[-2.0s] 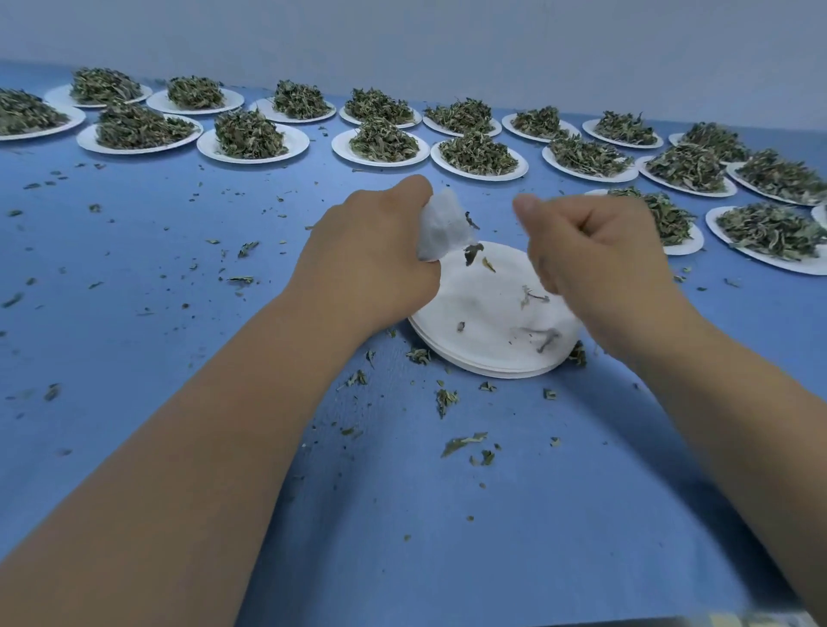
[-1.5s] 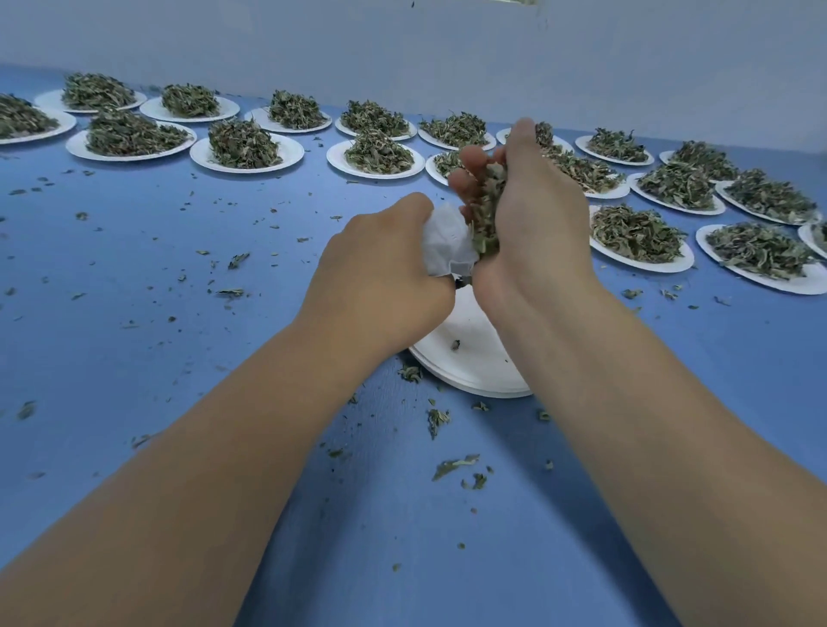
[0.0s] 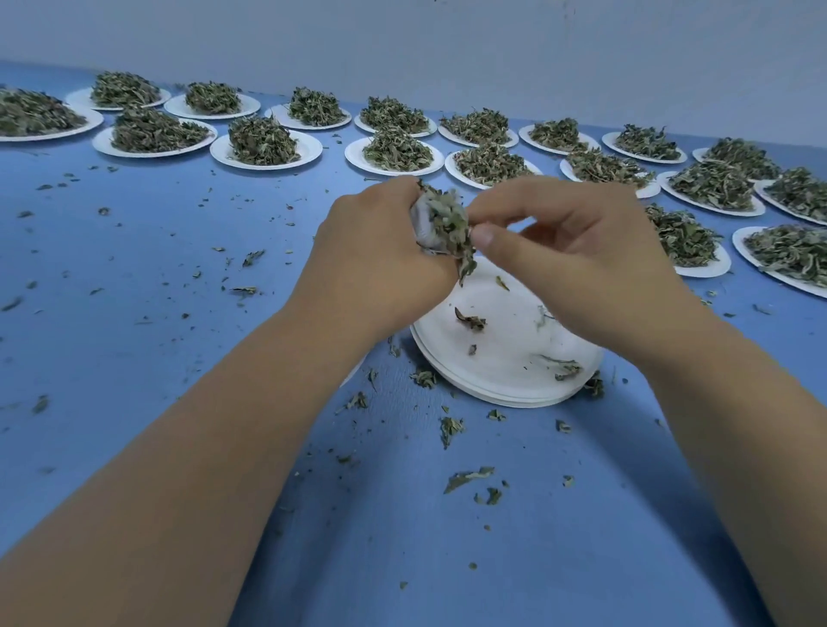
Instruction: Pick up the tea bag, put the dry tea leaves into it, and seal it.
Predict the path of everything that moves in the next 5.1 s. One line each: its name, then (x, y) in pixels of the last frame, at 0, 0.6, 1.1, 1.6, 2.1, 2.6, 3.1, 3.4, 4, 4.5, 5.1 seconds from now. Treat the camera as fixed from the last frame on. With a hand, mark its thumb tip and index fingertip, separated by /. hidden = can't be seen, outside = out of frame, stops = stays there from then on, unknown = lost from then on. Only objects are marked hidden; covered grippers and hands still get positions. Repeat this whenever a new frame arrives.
white fabric tea bag: (429, 225) (452, 264) (473, 263) (472, 238) (493, 240) (483, 241) (481, 235) (442, 222) (461, 244) stops
handful of dry tea leaves: (450, 228) (458, 264) (475, 249) (492, 235) (491, 245) hidden hidden hidden hidden hidden hidden
left hand: (445, 245)/(415, 241) (463, 273)/(444, 259) (480, 286)/(483, 260) (506, 259)/(501, 154) (468, 226)/(470, 230) (456, 209)/(460, 211) (457, 224)/(480, 194) (459, 281)/(468, 186) (440, 278)/(431, 254) (439, 282)/(434, 253) (445, 276)/(432, 255)
right hand: (480, 232)/(464, 221) (466, 247)/(468, 246) (460, 266)/(487, 238) (488, 233)/(481, 202) (482, 239)/(493, 230) (475, 242)/(494, 224) (478, 234)/(497, 229) (461, 196)/(480, 194) (461, 328)/(458, 327) (486, 370)/(469, 359) (545, 398)/(509, 392)

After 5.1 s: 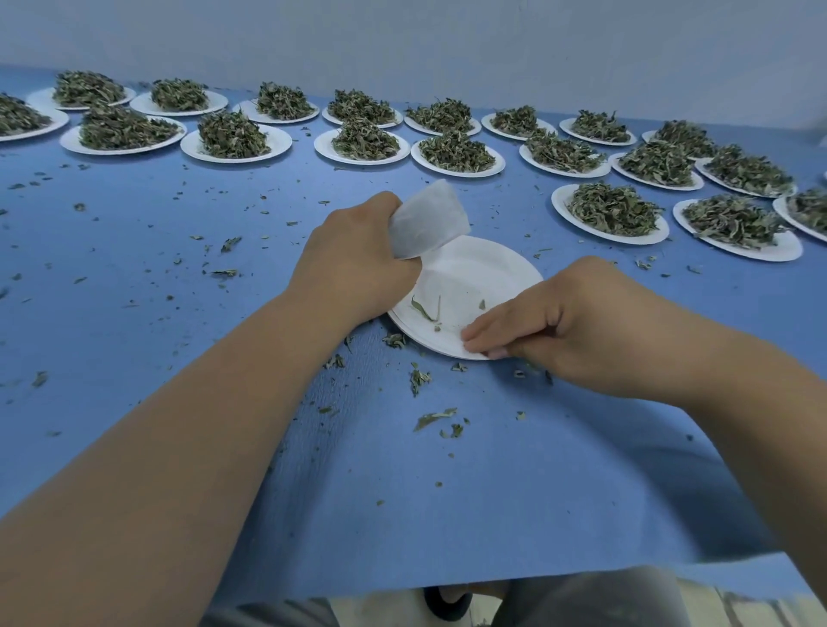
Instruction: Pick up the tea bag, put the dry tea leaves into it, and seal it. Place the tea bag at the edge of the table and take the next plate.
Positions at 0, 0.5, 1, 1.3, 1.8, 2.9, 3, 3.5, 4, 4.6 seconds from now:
white fabric tea bag: (425, 221) (434, 221) (429, 197) (419, 189) (413, 179) (412, 198) (412, 195) (310, 153) outside outside
left hand: (410, 250)/(398, 232) (411, 249)/(407, 222) (426, 224)/(408, 216) (420, 215)/(398, 215) (413, 207)/(400, 207) (394, 226)/(380, 209) (395, 223)/(382, 204) (305, 175)/(291, 167) outside outside
right hand: (500, 348)/(467, 342) (490, 184)/(483, 166) (486, 107)/(482, 92) (451, 136)/(440, 127) (456, 114)/(445, 173) (483, 216)/(470, 223) (499, 156)/(484, 158) (341, 78)/(310, 37) outside outside

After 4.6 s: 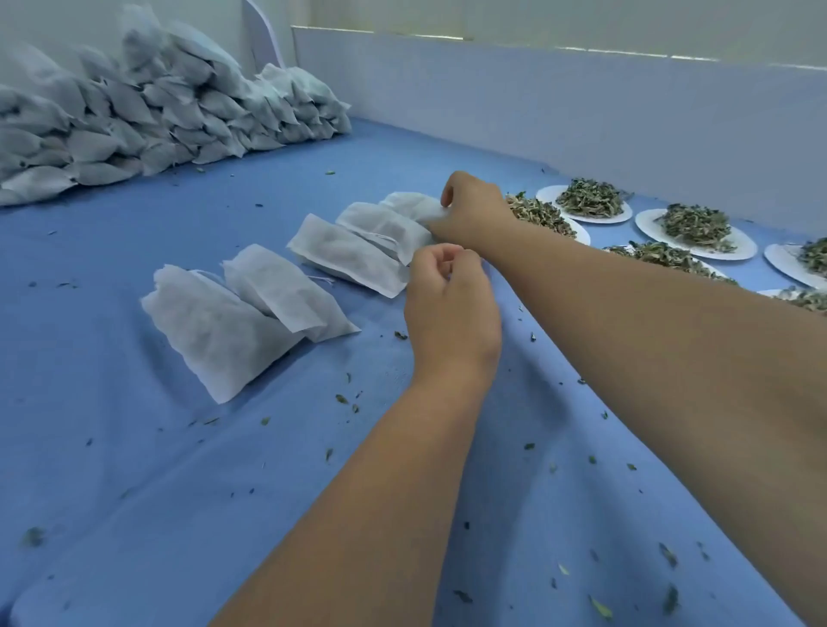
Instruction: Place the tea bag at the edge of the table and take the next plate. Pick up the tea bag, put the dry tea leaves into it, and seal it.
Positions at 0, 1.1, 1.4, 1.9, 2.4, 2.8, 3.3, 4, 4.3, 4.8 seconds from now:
white fabric tea bag: (413, 209) (438, 217) stops
paper plate of dry tea leaves: (540, 222) (555, 210) (794, 241) hidden hidden hidden hidden hidden hidden hidden
left hand: (463, 258)/(472, 253) (489, 260)/(492, 255) (611, 300)/(612, 292) unknown
right hand: (427, 219)/(445, 209) (511, 229)/(551, 159) (759, 301)/(776, 162) unknown

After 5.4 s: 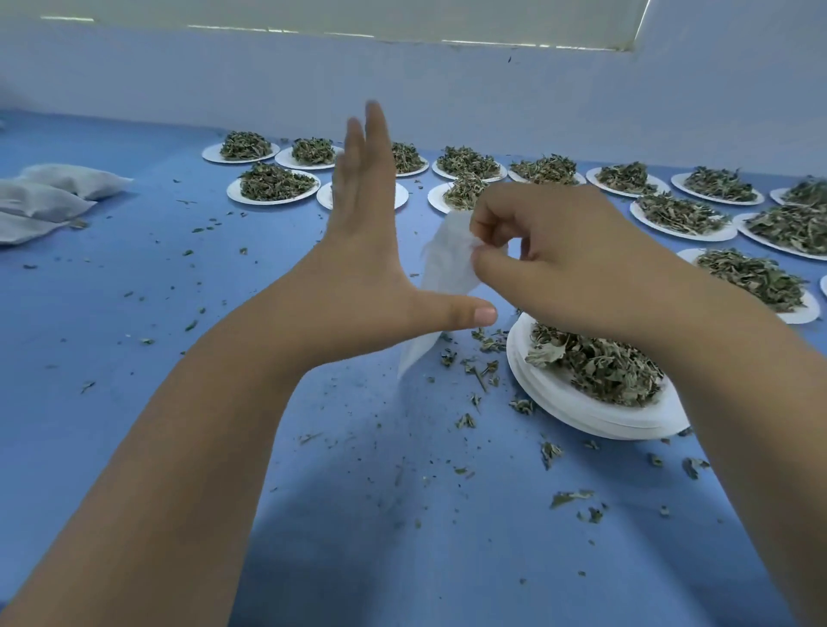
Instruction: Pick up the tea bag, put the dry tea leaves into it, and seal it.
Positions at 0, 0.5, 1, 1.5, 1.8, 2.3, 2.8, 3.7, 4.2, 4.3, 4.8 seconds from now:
white fabric tea bag: (443, 271) (456, 259) (544, 294) (556, 294) (556, 288) (556, 284) (576, 294) (563, 305) (600, 317) (599, 319) (582, 256)
clump of dry tea leaves: hidden hidden (598, 337) (620, 302) (633, 292) (598, 264) (608, 247) (565, 308) (573, 328) (575, 330) (591, 250)
left hand: (500, 311)/(380, 104) (482, 292)/(488, 218) (506, 316)/(541, 274) (512, 314)/(532, 281) (525, 308)/(532, 280) (535, 304)/(521, 282) (567, 313)/(549, 273) (567, 316)/(553, 310) (582, 337)/(595, 306) (580, 331)/(591, 298) (554, 268)/(561, 211)
right hand: (476, 253)/(475, 255) (445, 275)/(463, 288) (585, 353)/(565, 324) (616, 293)/(610, 271) (623, 285)/(619, 269) (609, 250)/(612, 221) (604, 253)/(632, 235) (587, 311)/(572, 298) (574, 331)/(574, 277) (583, 323)/(561, 278) (565, 272)/(567, 253)

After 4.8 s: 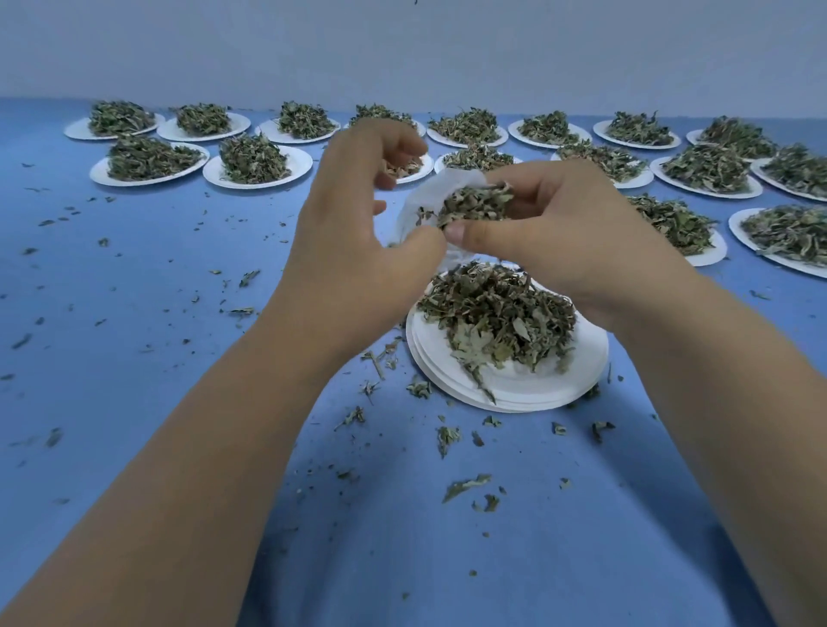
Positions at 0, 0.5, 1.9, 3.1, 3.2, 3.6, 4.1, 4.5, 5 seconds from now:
white fabric tea bag: (439, 209) (450, 224) (441, 218) (389, 215) (389, 216) (394, 221) (408, 253) (426, 264) (442, 275)
clump of dry tea leaves: (473, 204) (459, 228) hidden hidden hidden hidden hidden hidden hidden
pinch of dry tea leaves: hidden hidden hidden hidden hidden hidden (491, 300) (478, 248) (463, 260)
left hand: (425, 229)/(429, 159) (441, 229)/(433, 224) (430, 229)/(420, 203) (385, 251)/(380, 209) (385, 250)/(378, 213) (406, 252)/(389, 222) (386, 286)/(396, 244) (409, 292)/(412, 251) (435, 286)/(412, 278)
right hand: (447, 233)/(449, 209) (465, 227)/(446, 232) (437, 232)/(460, 212) (414, 188)/(447, 178) (419, 191)/(440, 184) (442, 193)/(409, 180) (494, 299)/(477, 290) (483, 241)/(466, 234) (466, 261)/(463, 265)

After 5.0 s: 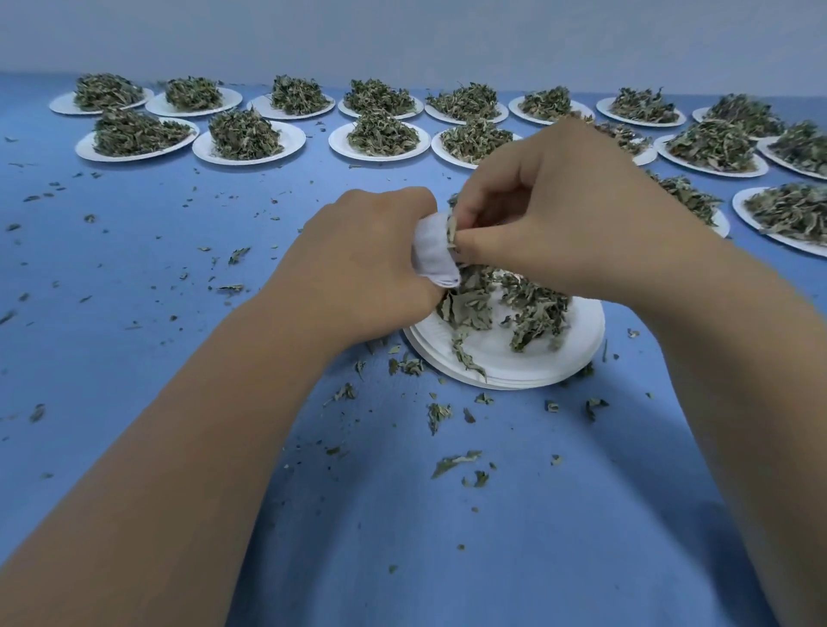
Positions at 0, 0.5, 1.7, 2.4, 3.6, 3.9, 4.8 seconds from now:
white fabric tea bag: (434, 249) (435, 247) (421, 235) (422, 236) (364, 203) (361, 199) (323, 194)
pinch of dry tea leaves: (455, 233) (456, 227) (431, 227) (423, 224) hidden hidden hidden
left hand: (427, 261)/(403, 253) (429, 258)/(408, 245) (415, 251)/(402, 240) (430, 249)/(419, 241) (386, 251)/(385, 200) (386, 238)/(382, 201) (312, 217)/(309, 210)
right hand: (458, 233)/(455, 237) (457, 238)/(457, 222) (447, 239)/(427, 229) (434, 226)/(431, 212) (398, 222)/(402, 225) (380, 221)/(390, 215) (382, 287)/(377, 271)

